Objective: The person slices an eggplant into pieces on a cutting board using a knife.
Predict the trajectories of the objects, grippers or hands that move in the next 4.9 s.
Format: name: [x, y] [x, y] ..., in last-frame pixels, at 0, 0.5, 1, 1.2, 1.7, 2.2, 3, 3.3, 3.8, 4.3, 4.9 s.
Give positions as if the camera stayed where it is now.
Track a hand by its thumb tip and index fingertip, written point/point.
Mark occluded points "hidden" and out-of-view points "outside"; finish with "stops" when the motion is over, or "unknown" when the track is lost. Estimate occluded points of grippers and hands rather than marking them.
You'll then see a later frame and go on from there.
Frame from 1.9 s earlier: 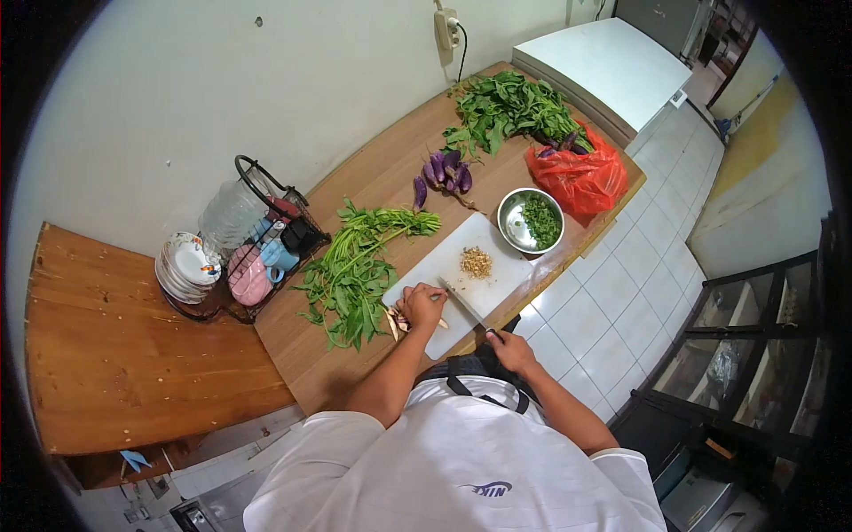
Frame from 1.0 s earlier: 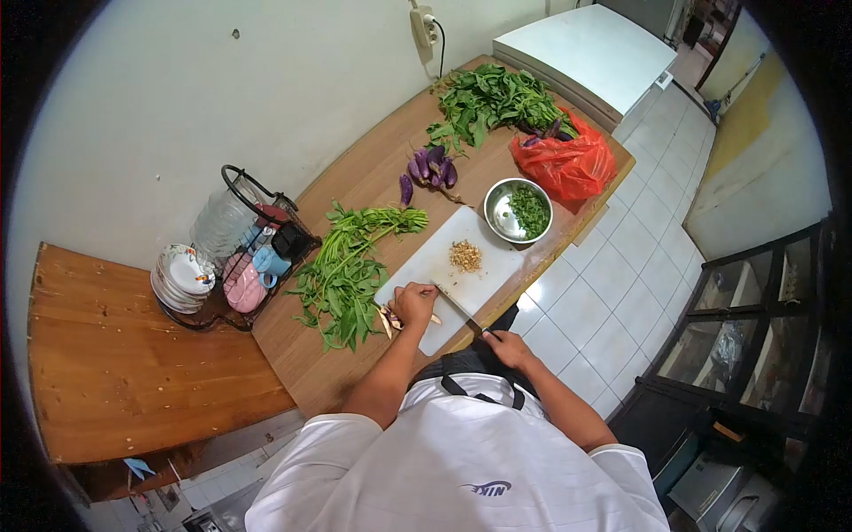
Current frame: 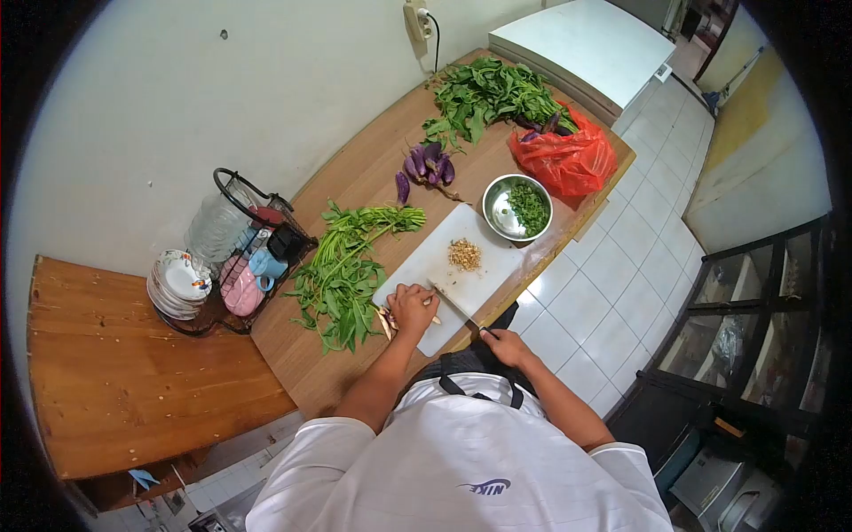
kitchen knife with black handle: [465, 317] [461, 302] [468, 317] [462, 305] [475, 312] [483, 298] [499, 307] [503, 312] [491, 319] [496, 323] [474, 314]
left hand: [436, 297]/[432, 293] [436, 301]/[434, 295] [435, 303]/[436, 295] [435, 302]/[435, 297] [433, 287]/[427, 286] [422, 319]/[415, 318] [472, 255]/[452, 247] [460, 267]/[453, 265] [419, 299]/[415, 293] [429, 294]/[428, 288] [437, 284]/[430, 274]
right hand: [483, 331]/[487, 337] [475, 320]/[482, 323] [484, 327]/[488, 335] [480, 321]/[489, 325] [497, 329]/[504, 332] [496, 318]/[502, 325] [507, 338]/[521, 342] [513, 338]/[525, 340] [508, 344]/[516, 344] [510, 351]/[517, 354] [490, 334]/[496, 353]

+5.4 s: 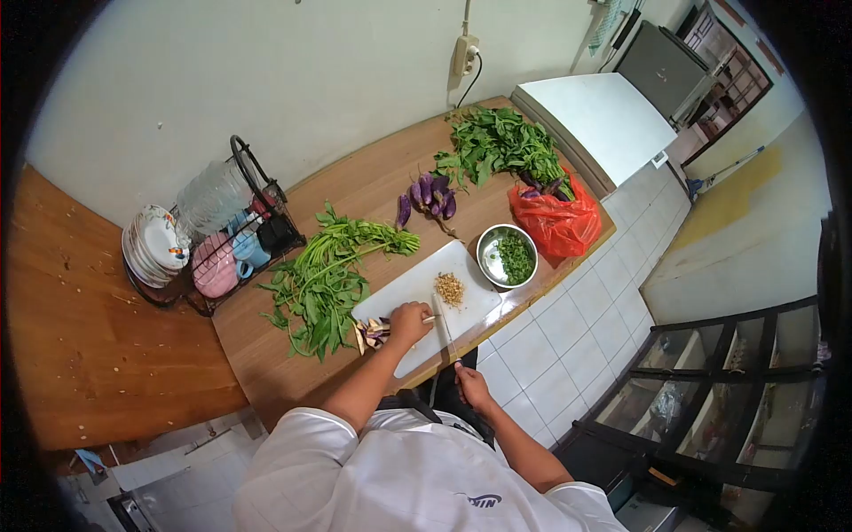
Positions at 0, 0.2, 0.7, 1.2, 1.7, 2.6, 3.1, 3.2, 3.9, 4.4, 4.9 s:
kitchen knife with black handle: [449, 339] [447, 344] [432, 344] [430, 342] [427, 329] [436, 348] [430, 335] [434, 348] [455, 345] [462, 339] [479, 329]
pale eggplant strip: [430, 318] [417, 308] [412, 305] [414, 307] [413, 308] [414, 307] [413, 309] [414, 309] [424, 310] [431, 310] [422, 308]
left hand: [433, 322]/[430, 315] [419, 311]/[419, 304] [415, 310]/[413, 301] [417, 309]/[414, 307] [415, 310]/[414, 310] [416, 310]/[414, 309] [415, 310]/[413, 310] [415, 310]/[413, 309] [422, 312]/[419, 310] [431, 300]/[440, 298] [428, 308]/[425, 298]
right hand: [457, 362]/[456, 383] [456, 365]/[456, 385] [442, 364]/[442, 384] [439, 364]/[439, 384] [432, 351]/[436, 370] [447, 367]/[449, 388] [438, 355]/[441, 373] [442, 371]/[445, 390] [466, 372]/[469, 388] [483, 359]/[485, 384] [493, 349]/[495, 370]

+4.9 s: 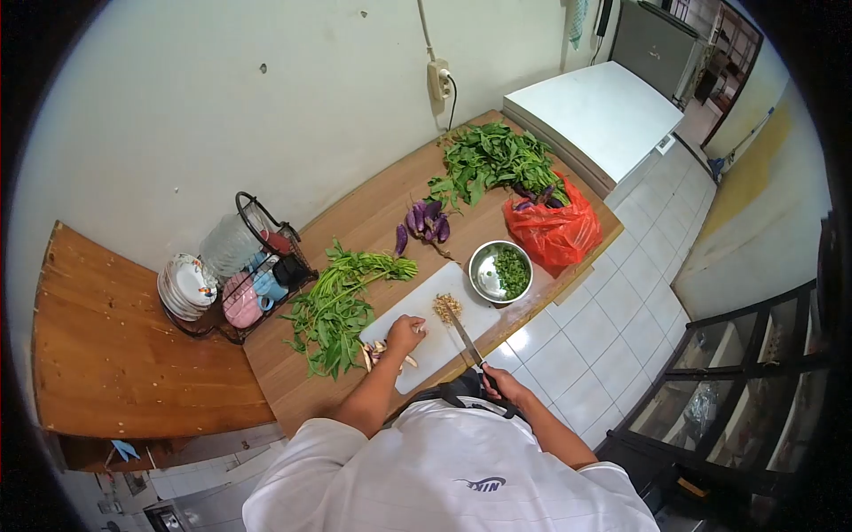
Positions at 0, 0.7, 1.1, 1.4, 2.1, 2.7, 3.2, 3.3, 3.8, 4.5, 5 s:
kitchen knife with black handle: [470, 346] [455, 356] [456, 358] [455, 359] [452, 361] [454, 361] [452, 358] [453, 358] [452, 358] [451, 359] [449, 350]
right hand: [485, 364]/[488, 385] [469, 373]/[476, 384] [469, 375]/[475, 387] [468, 377]/[475, 390] [468, 377]/[474, 392] [469, 378]/[475, 394] [464, 376]/[473, 388] [465, 376]/[473, 387] [463, 373]/[472, 385] [464, 375]/[470, 386] [459, 368]/[468, 378]

